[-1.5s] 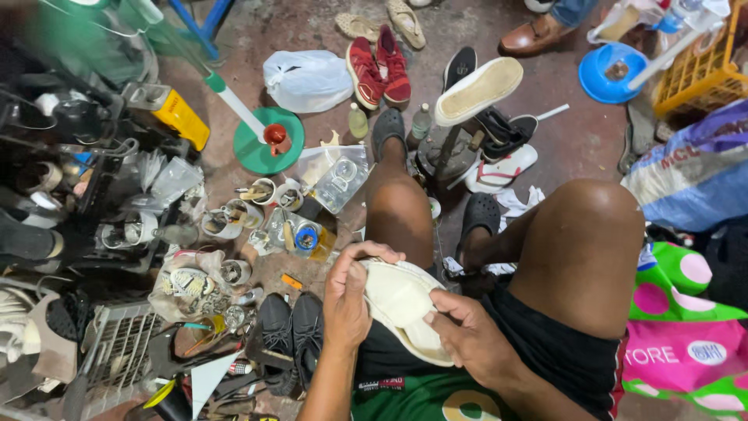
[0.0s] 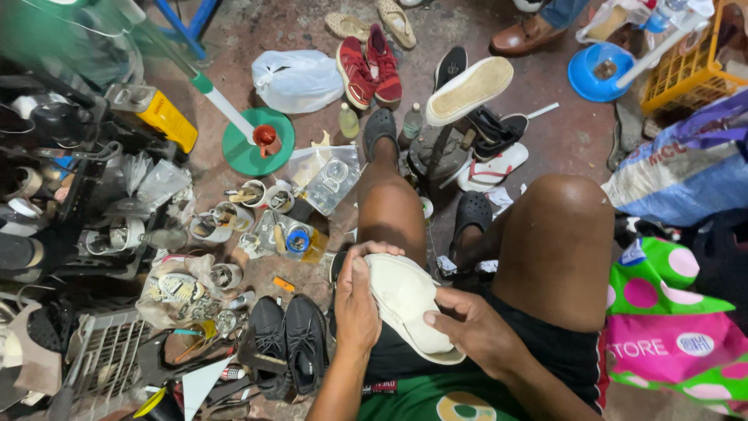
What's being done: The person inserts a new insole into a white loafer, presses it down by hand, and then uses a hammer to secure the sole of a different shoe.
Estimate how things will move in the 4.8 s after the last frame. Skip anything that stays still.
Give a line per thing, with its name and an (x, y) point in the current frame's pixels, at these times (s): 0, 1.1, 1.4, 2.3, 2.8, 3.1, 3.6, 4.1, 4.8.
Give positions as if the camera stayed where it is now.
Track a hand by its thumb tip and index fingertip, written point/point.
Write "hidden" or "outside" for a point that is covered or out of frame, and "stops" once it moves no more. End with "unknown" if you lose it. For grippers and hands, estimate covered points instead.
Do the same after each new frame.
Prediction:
white loafer: (407, 304) (400, 293) (395, 290) (399, 283) (401, 281) (397, 281) (396, 279) (403, 272) (372, 207)
white insole: (425, 330) (421, 314) (422, 317) (427, 310) (430, 302) (428, 303) (424, 312) (426, 316) (387, 247)
left hand: (354, 254)/(383, 248) (333, 262)/(383, 260) (323, 251)/(373, 251) (325, 235)/(376, 240) (328, 233)/(376, 240) (322, 232)/(372, 237) (321, 208)/(374, 222) (346, 189)/(397, 213) (372, 235)/(344, 184)
right hand: (425, 314)/(413, 299) (419, 294)/(410, 286) (427, 303)/(426, 280) (446, 322)/(442, 296) (447, 303)/(456, 300) (445, 296)/(455, 298) (429, 308)/(432, 281) (435, 301)/(437, 288) (425, 217)/(375, 228)

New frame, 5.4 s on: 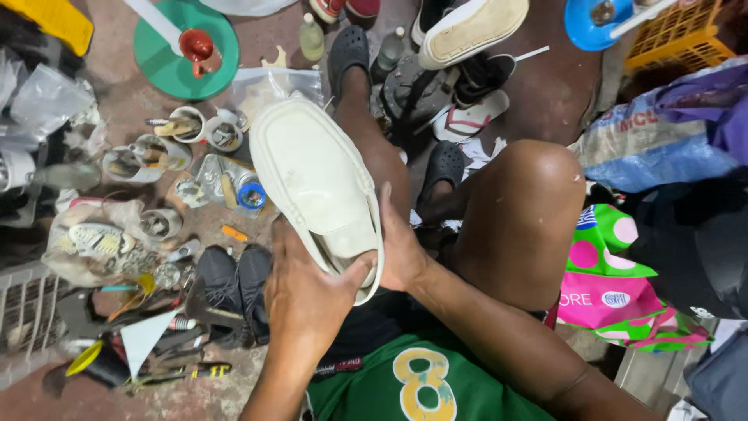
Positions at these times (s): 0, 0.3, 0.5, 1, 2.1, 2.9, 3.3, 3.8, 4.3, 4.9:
white loafer: (320, 193) (323, 171) (338, 166) (342, 169) (336, 156) (335, 161) (341, 159) (338, 179) (355, 181) (334, 188)
white insole: (349, 242) (342, 224) (348, 221) (350, 223) (337, 214) (345, 213) (349, 215) (354, 224) (370, 240) (358, 244)
left hand: (372, 254)/(304, 207) (359, 243)/(303, 204) (353, 245)/(307, 202) (360, 258)/(308, 208) (326, 219)/(300, 203) (333, 219)/(306, 214) (363, 245)/(312, 213) (374, 230)/(261, 165) (385, 263)/(300, 194) (364, 244)/(300, 207)
right hand: (389, 184)/(326, 186) (374, 177)/(323, 176) (373, 180)/(329, 181) (392, 172)/(333, 166) (388, 186)/(347, 147) (395, 174)/(341, 143) (402, 164)/(333, 164) (396, 172)/(340, 165) (406, 173)/(350, 166) (397, 178)/(340, 179)

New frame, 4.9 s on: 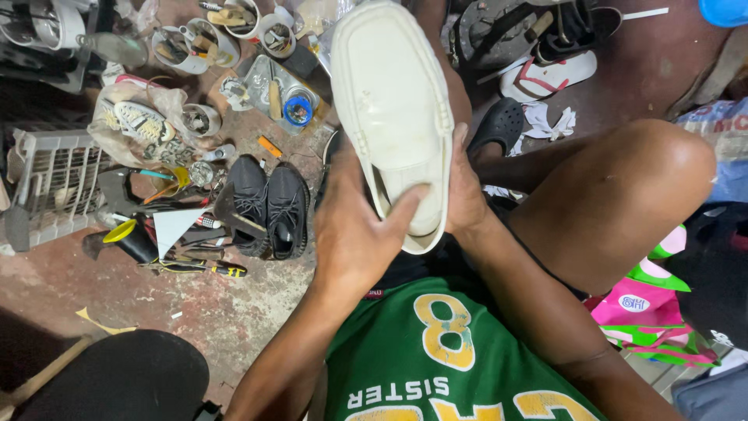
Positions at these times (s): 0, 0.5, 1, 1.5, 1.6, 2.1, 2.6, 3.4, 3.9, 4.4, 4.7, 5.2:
white loafer: (395, 123) (442, 109) (435, 119) (448, 117) (439, 117) (420, 117) (412, 128) (435, 137) (428, 143) (346, 113) (364, 116) (406, 144)
white insole: (413, 191) (421, 177) (420, 192) (422, 189) (420, 186) (416, 185) (424, 188) (434, 217) (424, 219) (378, 157) (398, 156) (472, 163)
left hand: (419, 192)/(358, 137) (400, 194)/(374, 151) (403, 179)/(380, 174) (426, 213)/(380, 168) (429, 221)/(379, 163) (428, 206)/(377, 168) (444, 179)/(326, 92) (442, 230)/(355, 138) (428, 246)/(366, 160) (405, 198)/(343, 139) (377, 165)/(326, 138) (431, 186)/(443, 166)
right hand: (465, 127)/(398, 115) (486, 148)/(425, 110) (471, 164)/(418, 129) (480, 166)/(418, 131) (478, 161)/(414, 129) (467, 140)/(408, 123) (462, 142)/(408, 116) (475, 155)/(423, 134) (473, 162)/(428, 145) (410, 196)/(422, 129) (436, 173)/(442, 122) (496, 142)/(486, 136)

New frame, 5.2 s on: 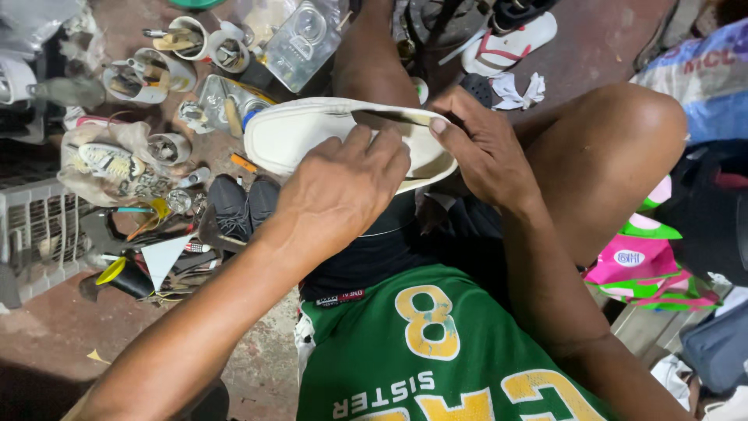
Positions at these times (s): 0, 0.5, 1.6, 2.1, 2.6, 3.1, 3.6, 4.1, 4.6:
white loafer: (348, 140) (350, 152) (347, 155) (350, 154) (351, 157) (362, 173) (354, 181) (362, 198) (356, 175)
white insole: (416, 149) (402, 153) (411, 165) (412, 160) (407, 164) (394, 176) (391, 189) (367, 177) (349, 132)
left hand: (379, 178)/(387, 156) (376, 201)/(371, 197) (375, 164)/(377, 144) (392, 150)/(373, 135) (397, 146)/(372, 132) (383, 153)/(357, 130) (403, 169)/(363, 140) (349, 149)/(340, 124) (307, 105)/(302, 72)
right hand: (438, 123)/(430, 118) (434, 122)/(429, 131) (444, 165)/(431, 124) (440, 143)/(436, 119) (428, 146)/(432, 124) (415, 167)/(426, 143) (406, 157)/(408, 119) (361, 128)/(353, 95) (341, 90)/(322, 48)

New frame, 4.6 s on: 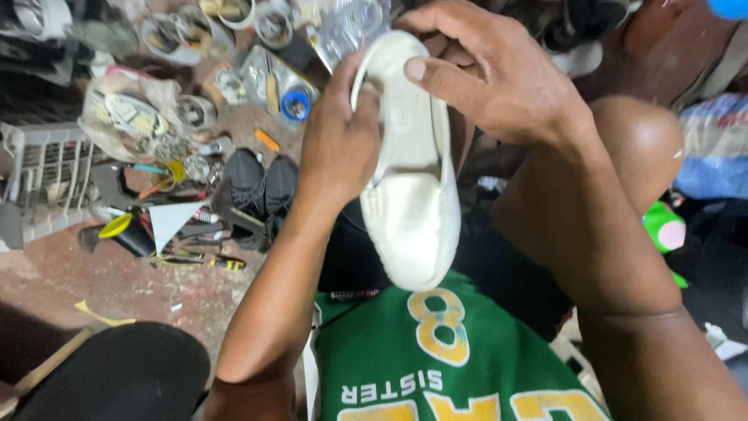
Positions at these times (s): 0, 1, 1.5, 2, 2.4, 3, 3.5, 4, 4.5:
white loafer: (406, 164) (422, 144) (408, 145) (427, 147) (440, 129) (439, 113) (434, 100) (426, 116) (426, 115)
white insole: (407, 119) (426, 120) (411, 115) (440, 129) (449, 98) (452, 76) (444, 75) (438, 86) (441, 83)
left hand: (370, 86)/(367, 52) (403, 62)/(399, 44) (408, 50)/(410, 18) (439, 83)/(397, 45) (431, 120)/(412, 127) (420, 116)/(397, 103) (414, 100)/(399, 73) (402, 98)/(392, 95) (417, 89)/(392, 87)
right hand: (413, 75)/(400, 30) (421, 58)/(415, 38) (478, 6)/(409, 0) (466, 2)/(415, 51) outside/(444, 31) outside/(453, 16) outside/(454, 7) outside/(440, 17) outside/(437, 19)

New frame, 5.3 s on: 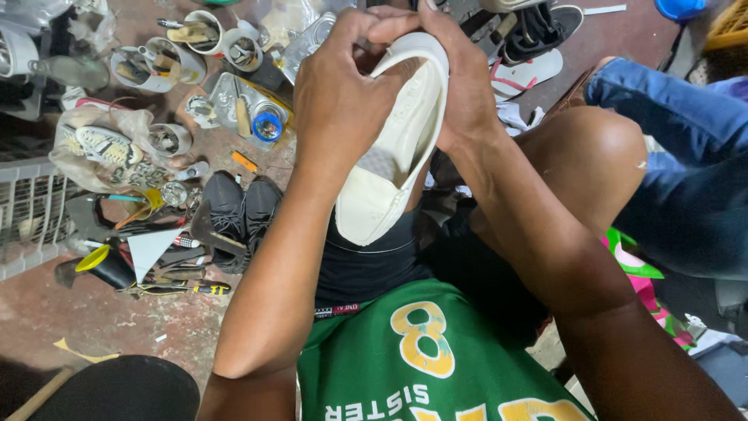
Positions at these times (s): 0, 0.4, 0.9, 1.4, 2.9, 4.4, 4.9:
white loafer: (393, 143) (398, 138) (404, 132) (403, 135) (407, 139) (399, 146) (401, 150)
white insole: (407, 119) (409, 115) (414, 101) (408, 109) (408, 109) (395, 120) (400, 118)
left hand: (415, 62)/(388, 29) (420, 56)/(399, 23) (426, 25)/(425, 21) (411, 79)/(396, 17) (386, 65)/(392, 25) (378, 67)/(382, 49) (373, 52)/(374, 66)
right hand: (435, 5)/(386, 37) (434, 7)/(393, 29) (455, 6)/(416, 15) (438, 50)/(429, 22) (421, 93)/(408, 37) (403, 84)/(409, 37) unknown

